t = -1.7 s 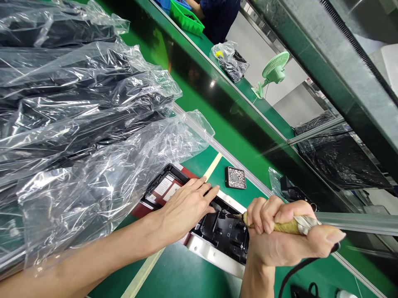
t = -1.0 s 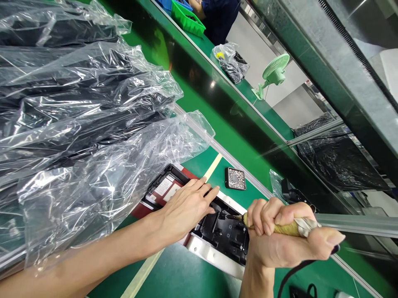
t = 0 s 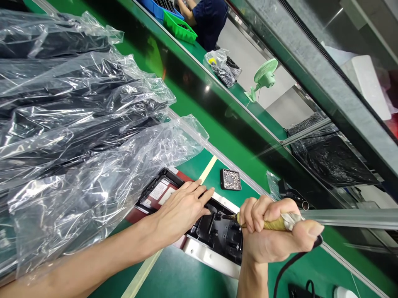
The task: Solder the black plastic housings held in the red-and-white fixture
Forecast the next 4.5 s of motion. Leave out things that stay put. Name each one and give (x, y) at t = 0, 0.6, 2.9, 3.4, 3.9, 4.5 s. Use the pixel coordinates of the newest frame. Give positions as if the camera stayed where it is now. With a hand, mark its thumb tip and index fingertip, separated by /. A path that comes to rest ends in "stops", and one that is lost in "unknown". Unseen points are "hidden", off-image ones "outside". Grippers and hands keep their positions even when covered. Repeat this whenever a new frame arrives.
soldering iron with yellow handle: (271, 222) (270, 224) (354, 272) outside (338, 220) (338, 226)
left hand: (210, 210)/(213, 192) (210, 210)/(215, 191) (208, 210)/(213, 192) (200, 210)/(212, 192) (200, 212)/(213, 192) (205, 213)/(211, 190)
right hand: (311, 217)/(271, 222) (320, 219)/(270, 220) outside/(377, 278) outside (369, 225)/(347, 221) (266, 242)/(259, 232)

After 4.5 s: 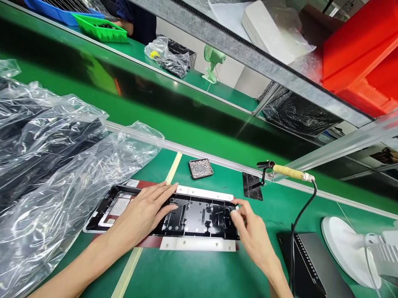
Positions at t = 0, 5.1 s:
black plastic housing: (167, 215) (232, 133)
right hand: (234, 210)/(232, 203) outside

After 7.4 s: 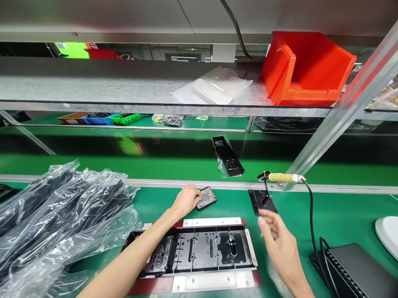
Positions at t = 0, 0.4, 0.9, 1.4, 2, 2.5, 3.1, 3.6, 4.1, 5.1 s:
soldering iron with yellow handle: (280, 177) (284, 178) (303, 186) (313, 224) (296, 240) (267, 237) (286, 222) (303, 213) (315, 221) (316, 222)
left hand: (199, 196)/(200, 200) (204, 206)/(204, 211) (216, 254)/(220, 257) (211, 269)/(221, 255) (215, 283)/(220, 257) (211, 279)/(216, 256) (195, 248)/(196, 251) (187, 267)/(192, 274) unknown
right hand: (261, 220)/(261, 213) (272, 176)/(292, 172) (296, 177)/(304, 177) (300, 208)/(311, 208) (281, 223)/(286, 224) (262, 217)/(262, 228) (283, 197)/(281, 218) (303, 190)/(300, 215) (329, 196)/(321, 220) (332, 197)/(324, 226)

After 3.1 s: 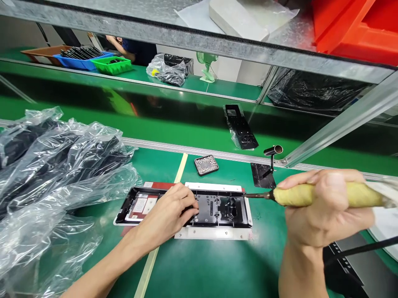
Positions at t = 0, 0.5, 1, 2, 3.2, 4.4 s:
soldering iron with yellow handle: (317, 195) (354, 189) (374, 201) (377, 202) (254, 203) (236, 204)
left hand: (198, 207)/(199, 210) (189, 221)/(194, 227) unknown
right hand: (324, 168)/(314, 191) (358, 162)/(344, 190) (396, 172)/(371, 198) outside/(375, 205) (248, 187)/(247, 198) (229, 192)/(229, 201)

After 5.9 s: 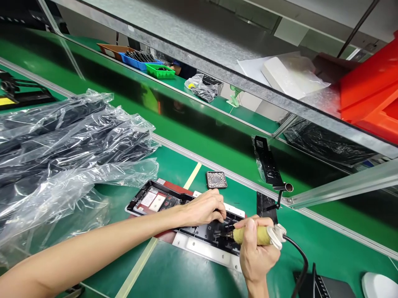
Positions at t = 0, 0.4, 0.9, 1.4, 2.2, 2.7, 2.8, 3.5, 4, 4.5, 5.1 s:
left hand: (225, 220)/(224, 221) (220, 217)/(225, 219) (221, 208)/(226, 208) (224, 178)/(219, 177) (203, 203)/(202, 208) (196, 224)/(199, 229) (196, 225)/(199, 227) (206, 193)/(208, 197) (217, 179)/(213, 178) (212, 177)/(213, 179) (203, 207)/(202, 212)
right hand: (248, 219)/(248, 229) (247, 220)/(248, 229) (246, 221)/(247, 230) (248, 221)/(246, 232) (246, 221)/(248, 230) (246, 221)/(249, 230) (247, 221)/(250, 230) (246, 223)/(244, 232) (245, 222)/(247, 232) (239, 217)/(241, 226) (238, 217)/(239, 226)

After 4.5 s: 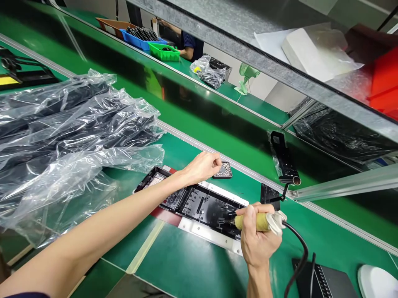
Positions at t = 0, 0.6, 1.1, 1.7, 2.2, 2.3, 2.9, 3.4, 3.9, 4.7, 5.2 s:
soldering iron with yellow handle: (254, 222) (252, 222) (253, 223) (253, 222) (252, 223) (253, 223) (252, 222) (252, 221) (255, 214) (263, 222) (260, 223)
left hand: (218, 166)/(219, 169) (209, 195)/(207, 199) (208, 198)/(210, 201) (201, 198)/(208, 200) (199, 196)/(209, 199) (202, 196)/(213, 199) (197, 216)/(206, 209) (206, 212)/(213, 208) (249, 224)/(258, 204) (268, 217)/(272, 213) (268, 227)/(273, 223)
right hand: (246, 207)/(247, 215) (245, 206)/(245, 215) (244, 208)/(248, 217) (244, 208)/(247, 217) (245, 207)/(247, 217) (246, 207)/(247, 217) (246, 208)/(248, 217) (245, 205)/(247, 214) (243, 203)/(243, 212) (274, 219)/(266, 196) (265, 205)/(249, 201)

